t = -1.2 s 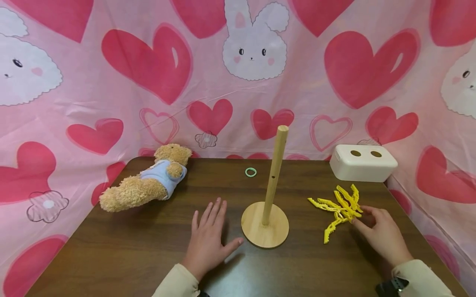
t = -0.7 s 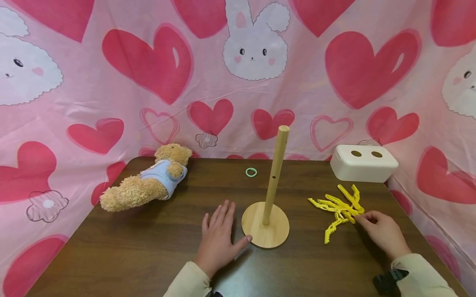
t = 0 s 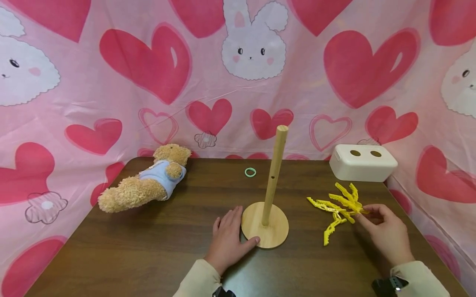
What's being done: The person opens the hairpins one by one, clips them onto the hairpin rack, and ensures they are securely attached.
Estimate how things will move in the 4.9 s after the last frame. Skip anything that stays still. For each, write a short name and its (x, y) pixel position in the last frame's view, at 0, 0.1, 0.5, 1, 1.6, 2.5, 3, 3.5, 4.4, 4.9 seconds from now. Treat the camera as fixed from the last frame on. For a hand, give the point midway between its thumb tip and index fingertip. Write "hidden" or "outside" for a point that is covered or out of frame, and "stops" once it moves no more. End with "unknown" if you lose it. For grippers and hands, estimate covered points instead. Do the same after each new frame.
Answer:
yellow hair clip: (346, 203) (342, 202) (326, 203) (302, 213) (283, 218) (271, 223) stops
right hand: (363, 215) (360, 215) (344, 217) (320, 226) (300, 230) (284, 229) (281, 228) (284, 226) (317, 223) (336, 216)

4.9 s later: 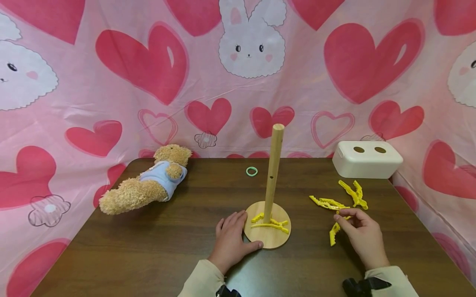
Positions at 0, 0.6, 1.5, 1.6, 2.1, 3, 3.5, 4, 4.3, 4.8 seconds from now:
yellow hair clip: (336, 228) (336, 228) (324, 240) (326, 240) (324, 225) (295, 221) (282, 220) (273, 220) stops
right hand: (340, 215) (356, 215) (340, 240) (340, 241) (341, 232) (309, 230) (295, 228) (287, 227) (286, 226) (284, 225)

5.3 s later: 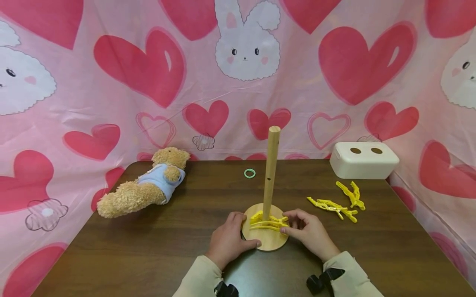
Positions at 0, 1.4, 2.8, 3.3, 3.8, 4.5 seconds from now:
yellow hair clip: (325, 206) (325, 206) (317, 211) (314, 207) (304, 210) (289, 215)
right hand: (282, 224) (325, 217) (333, 219) (330, 213) (318, 218) (303, 224)

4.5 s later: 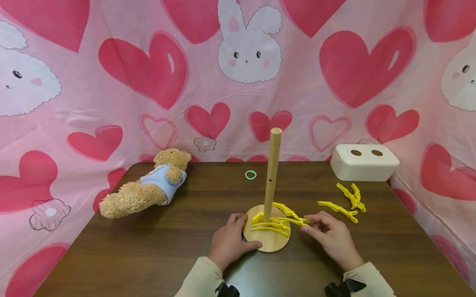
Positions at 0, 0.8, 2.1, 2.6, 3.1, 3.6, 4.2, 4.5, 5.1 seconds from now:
yellow hair clip: (290, 216) (274, 217) stops
right hand: (304, 225) (288, 225) (286, 223) (287, 221) (292, 220) (308, 217) (334, 211) (347, 210) (356, 214)

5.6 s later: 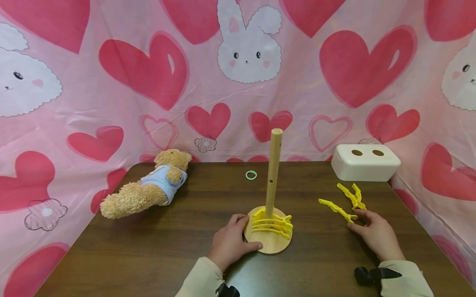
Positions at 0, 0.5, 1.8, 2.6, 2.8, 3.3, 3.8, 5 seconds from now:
yellow hair clip: (338, 210) (338, 206) (307, 207) (294, 212) (293, 211) (288, 214) (284, 213) (274, 213)
right hand: (353, 219) (353, 216) (320, 218) (308, 224) (305, 224) (302, 228) (298, 223) (288, 217)

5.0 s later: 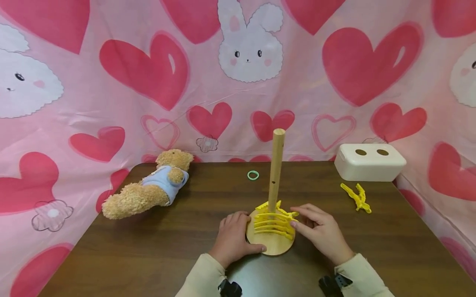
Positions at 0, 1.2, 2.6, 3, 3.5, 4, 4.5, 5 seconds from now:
yellow hair clip: (354, 196) (354, 196) (354, 196) (354, 196) (353, 196) (345, 196) (331, 194) (313, 197)
right hand: (290, 218) (288, 221) (359, 199) (365, 202) (367, 204) (363, 202) (348, 199) (332, 202)

